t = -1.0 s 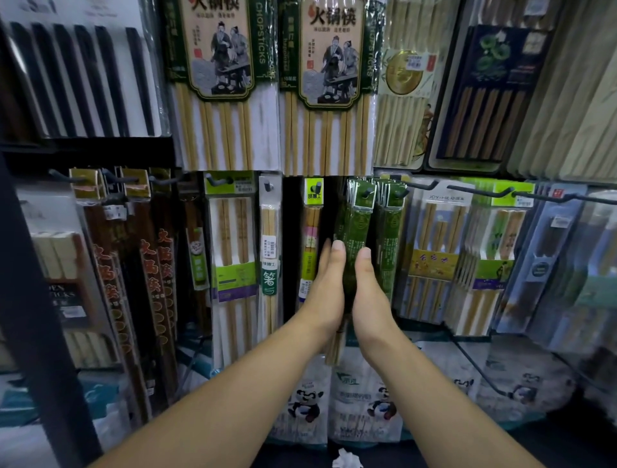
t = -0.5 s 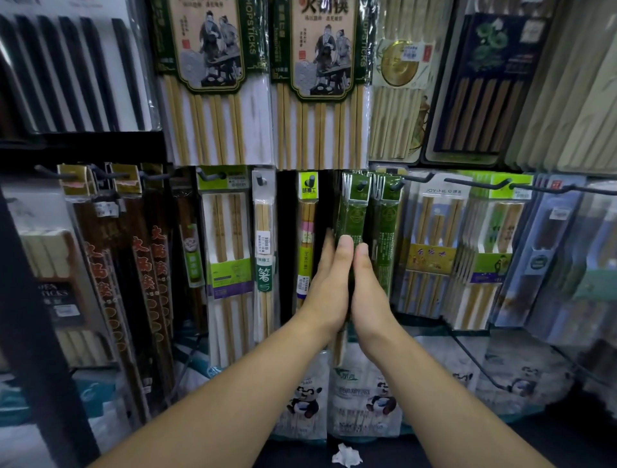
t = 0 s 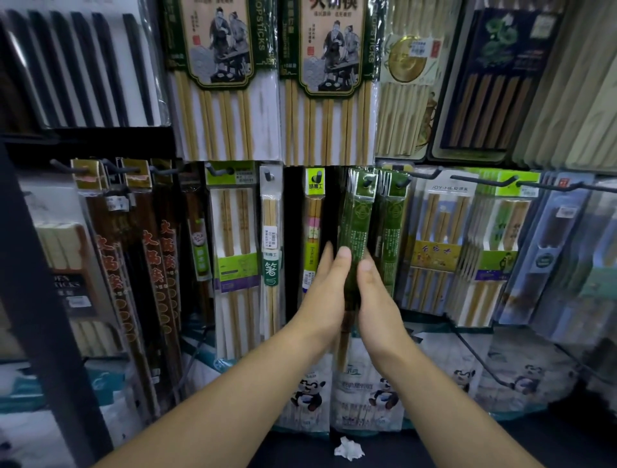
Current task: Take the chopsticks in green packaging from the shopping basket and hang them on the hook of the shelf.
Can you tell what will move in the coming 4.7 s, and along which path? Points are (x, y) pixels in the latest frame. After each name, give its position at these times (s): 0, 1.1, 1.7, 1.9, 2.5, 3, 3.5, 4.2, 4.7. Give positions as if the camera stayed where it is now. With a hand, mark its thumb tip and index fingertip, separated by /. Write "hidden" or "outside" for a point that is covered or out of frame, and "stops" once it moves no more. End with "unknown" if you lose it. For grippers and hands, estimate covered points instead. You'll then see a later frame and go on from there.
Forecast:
left hand: (345, 247)/(331, 236) (311, 223)/(303, 211) (309, 259)/(300, 247) (278, 280)/(288, 288) (276, 241)/(277, 228) (322, 261)/(325, 230) (347, 226)/(331, 222) (348, 236)/(337, 231) (349, 262)/(323, 253)
right hand: (363, 257)/(361, 241) (317, 246)/(319, 230) (311, 271)/(325, 248) (307, 293)/(320, 262) (277, 260)/(285, 240) (363, 283)/(367, 257) (369, 249)/(369, 238) (368, 252)/(353, 254) (368, 282)/(367, 266)

